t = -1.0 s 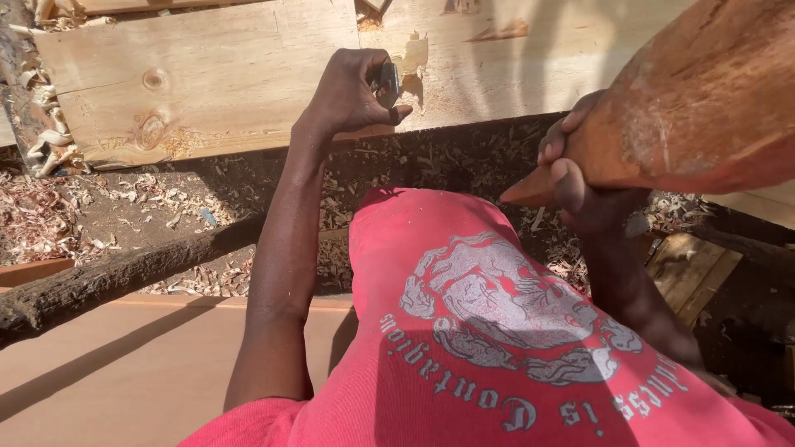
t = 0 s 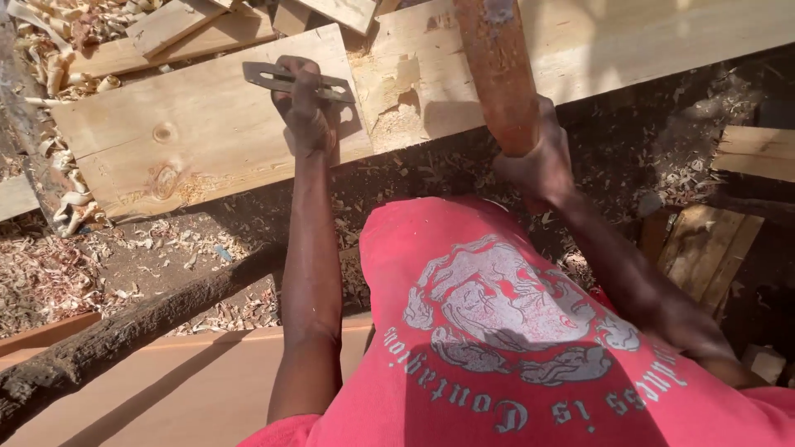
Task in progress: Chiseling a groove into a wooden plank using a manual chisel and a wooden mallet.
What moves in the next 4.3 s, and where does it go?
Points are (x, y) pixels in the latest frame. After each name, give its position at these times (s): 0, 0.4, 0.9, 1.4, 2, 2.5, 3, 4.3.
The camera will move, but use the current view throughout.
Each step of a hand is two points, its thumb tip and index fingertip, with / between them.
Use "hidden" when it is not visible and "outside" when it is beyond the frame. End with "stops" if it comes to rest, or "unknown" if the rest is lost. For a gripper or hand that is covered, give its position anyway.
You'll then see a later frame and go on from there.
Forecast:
wooden mallet: (497, 68) (563, 79) (660, 113) (522, 72) (525, 84) (666, 49) (479, 27) outside
flat metal chisel blade: (296, 82) (369, 90) (383, 98) (372, 92) (355, 77) (391, 104) (345, 75) (279, 106)
small wood chip: (395, 89) (395, 89) (395, 89) (395, 89) (395, 89) (395, 89) (395, 89) (533, 141)
left hand: (333, 72)/(322, 85) (392, 111)/(369, 105) (389, 116)/(377, 111) (381, 113)/(372, 110) (382, 89)/(372, 88) (396, 115)/(393, 104) (378, 102)/(372, 88) (300, 96)/(304, 79)
right hand: (503, 159)/(526, 102) (505, 148)/(521, 113) (574, 136)/(605, 84) (492, 153)/(514, 117) (501, 170)/(525, 126) (524, 156)/(532, 122) (506, 147)/(543, 92) (530, 135)/(537, 103)

